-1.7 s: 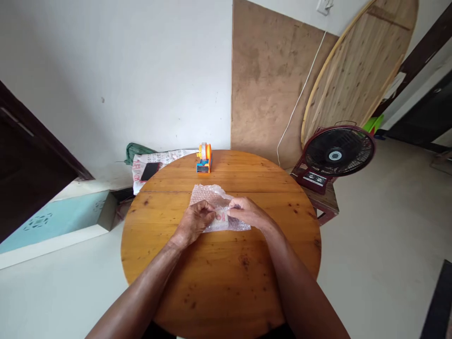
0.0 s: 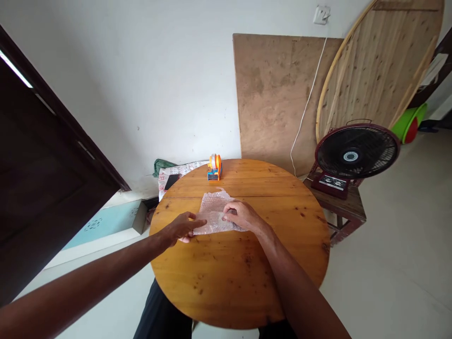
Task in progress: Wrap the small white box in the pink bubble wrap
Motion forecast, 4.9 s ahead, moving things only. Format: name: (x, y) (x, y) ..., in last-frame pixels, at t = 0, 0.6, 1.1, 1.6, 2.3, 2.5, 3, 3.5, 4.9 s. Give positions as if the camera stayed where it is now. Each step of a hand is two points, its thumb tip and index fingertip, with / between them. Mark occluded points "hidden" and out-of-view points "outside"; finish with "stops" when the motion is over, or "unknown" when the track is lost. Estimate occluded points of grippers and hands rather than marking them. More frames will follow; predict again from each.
pink bubble wrap: (217, 213) (217, 212) (224, 211) (229, 210) (230, 208) (230, 210) (230, 207) (225, 205) (225, 205)
left hand: (210, 221)/(200, 221) (219, 222)/(211, 224) (223, 215)/(220, 217) (224, 222)/(228, 221) (223, 226)/(231, 218) (223, 226)/(232, 218) (225, 224)/(231, 218) (228, 222)/(232, 219) (219, 228)/(225, 222)

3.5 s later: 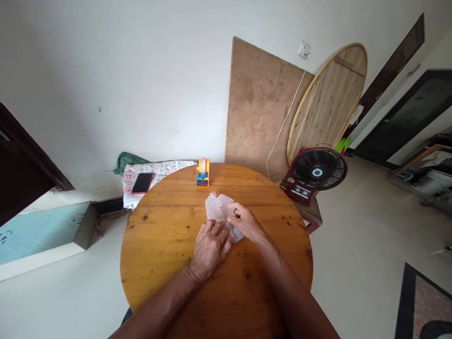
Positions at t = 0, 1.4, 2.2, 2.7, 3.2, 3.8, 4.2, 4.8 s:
pink bubble wrap: (222, 216) (225, 218) (227, 218) (228, 222) stops
left hand: (227, 235)/(231, 232) (220, 243)/(228, 236) (223, 246)/(235, 239) (217, 243)/(225, 236) (225, 234)/(225, 236) (227, 233)/(227, 238) (227, 233)/(226, 238) (227, 238)/(229, 240)
right hand: (228, 219)/(226, 209) (234, 240)/(232, 217) (237, 237)/(234, 241) (228, 249)/(224, 242) (232, 251)/(225, 242) (239, 256)/(229, 247) (241, 226)/(230, 217) (240, 219)/(233, 218)

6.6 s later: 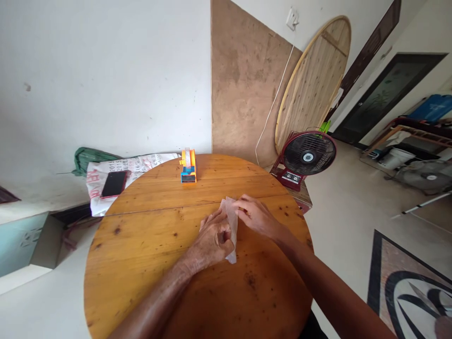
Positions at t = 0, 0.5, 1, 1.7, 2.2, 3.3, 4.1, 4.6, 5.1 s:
pink bubble wrap: (230, 228) (229, 228) (227, 226) (226, 223) (224, 224) (223, 223) (225, 240) (221, 248) (224, 254)
left hand: (224, 242)/(228, 245) (225, 242)/(227, 245) (224, 241)/(226, 245) (225, 241)/(226, 245) (226, 240)/(234, 226) (223, 238)/(222, 234) (221, 237)/(219, 231) (216, 261)/(222, 238) (220, 260)/(223, 244)
right hand: (240, 209)/(232, 209) (233, 214)/(230, 206) (230, 212)/(230, 209) (226, 202)/(229, 205) (220, 203)/(223, 204) (224, 209)/(229, 214) (232, 239)/(229, 241) (231, 253)/(227, 253) (235, 263)/(225, 262)

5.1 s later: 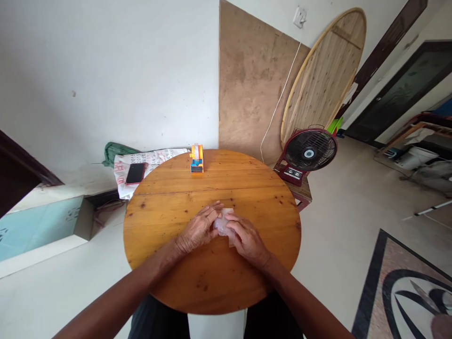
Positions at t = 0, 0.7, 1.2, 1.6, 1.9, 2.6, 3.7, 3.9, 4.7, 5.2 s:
pink bubble wrap: (224, 225) (225, 211) (226, 206) (226, 206) (226, 208) (225, 207) (222, 212) (222, 213) (220, 206) (223, 208)
small white box: hidden (225, 216) (227, 211) (227, 212) (227, 214) (226, 212) (222, 214) (222, 214) (221, 205) (224, 208)
left hand: (220, 230)/(224, 219) (225, 201)/(226, 206) (229, 203)/(231, 197) (231, 206)/(229, 198) (231, 208)/(231, 197) (228, 206)/(228, 197) (228, 205)/(226, 202) (227, 205)/(225, 202) (220, 196)/(221, 198) (224, 199)/(227, 200)
right hand: (232, 232)/(224, 230) (226, 215)/(227, 192) (234, 205)/(236, 188) (231, 207)/(229, 197) (229, 207)/(228, 203) (226, 213)/(228, 194) (227, 209)/(226, 203) (228, 208)/(227, 203) (230, 215)/(225, 208) (228, 216)/(228, 193)

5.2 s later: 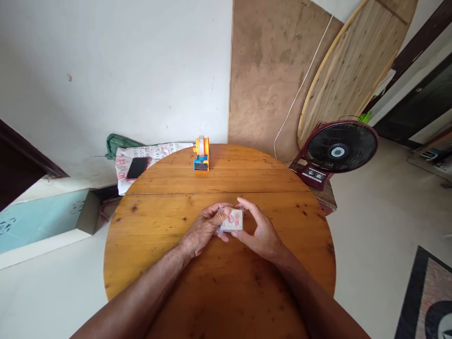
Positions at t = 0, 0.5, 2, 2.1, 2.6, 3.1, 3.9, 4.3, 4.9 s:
right hand: (236, 231)/(237, 200) (238, 234)/(232, 210) (254, 207)/(251, 199) (252, 208)/(249, 201) (252, 208)/(247, 204) (251, 208)/(247, 204) (252, 208)/(247, 204) (252, 209)/(246, 204) (252, 208)/(246, 199)

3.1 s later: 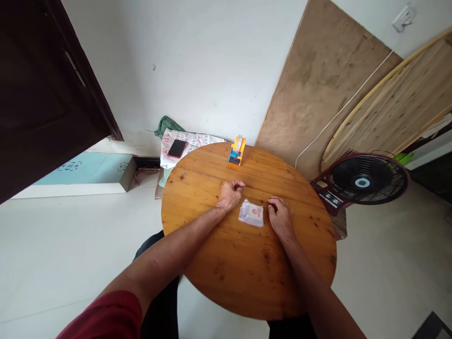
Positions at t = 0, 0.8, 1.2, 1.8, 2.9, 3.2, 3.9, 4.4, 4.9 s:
small white box: (254, 213) (254, 213) (254, 213) (254, 213) (254, 212) (254, 212) (255, 214) (258, 220) (260, 221)
left hand: (242, 189)/(246, 186) (242, 189)/(245, 187) (242, 190)/(245, 187) (243, 191)/(245, 188) (253, 206)/(254, 198) (255, 206)/(254, 199) (258, 214)/(258, 202) (257, 221)/(260, 193) (257, 226)/(261, 191)
right hand: (271, 205)/(267, 201) (272, 206)/(267, 202) (271, 206)/(267, 201) (272, 206)/(268, 198) (262, 213)/(261, 208) (262, 211)/(260, 211) (265, 202)/(262, 204) (272, 198)/(267, 199) (278, 193)/(272, 193)

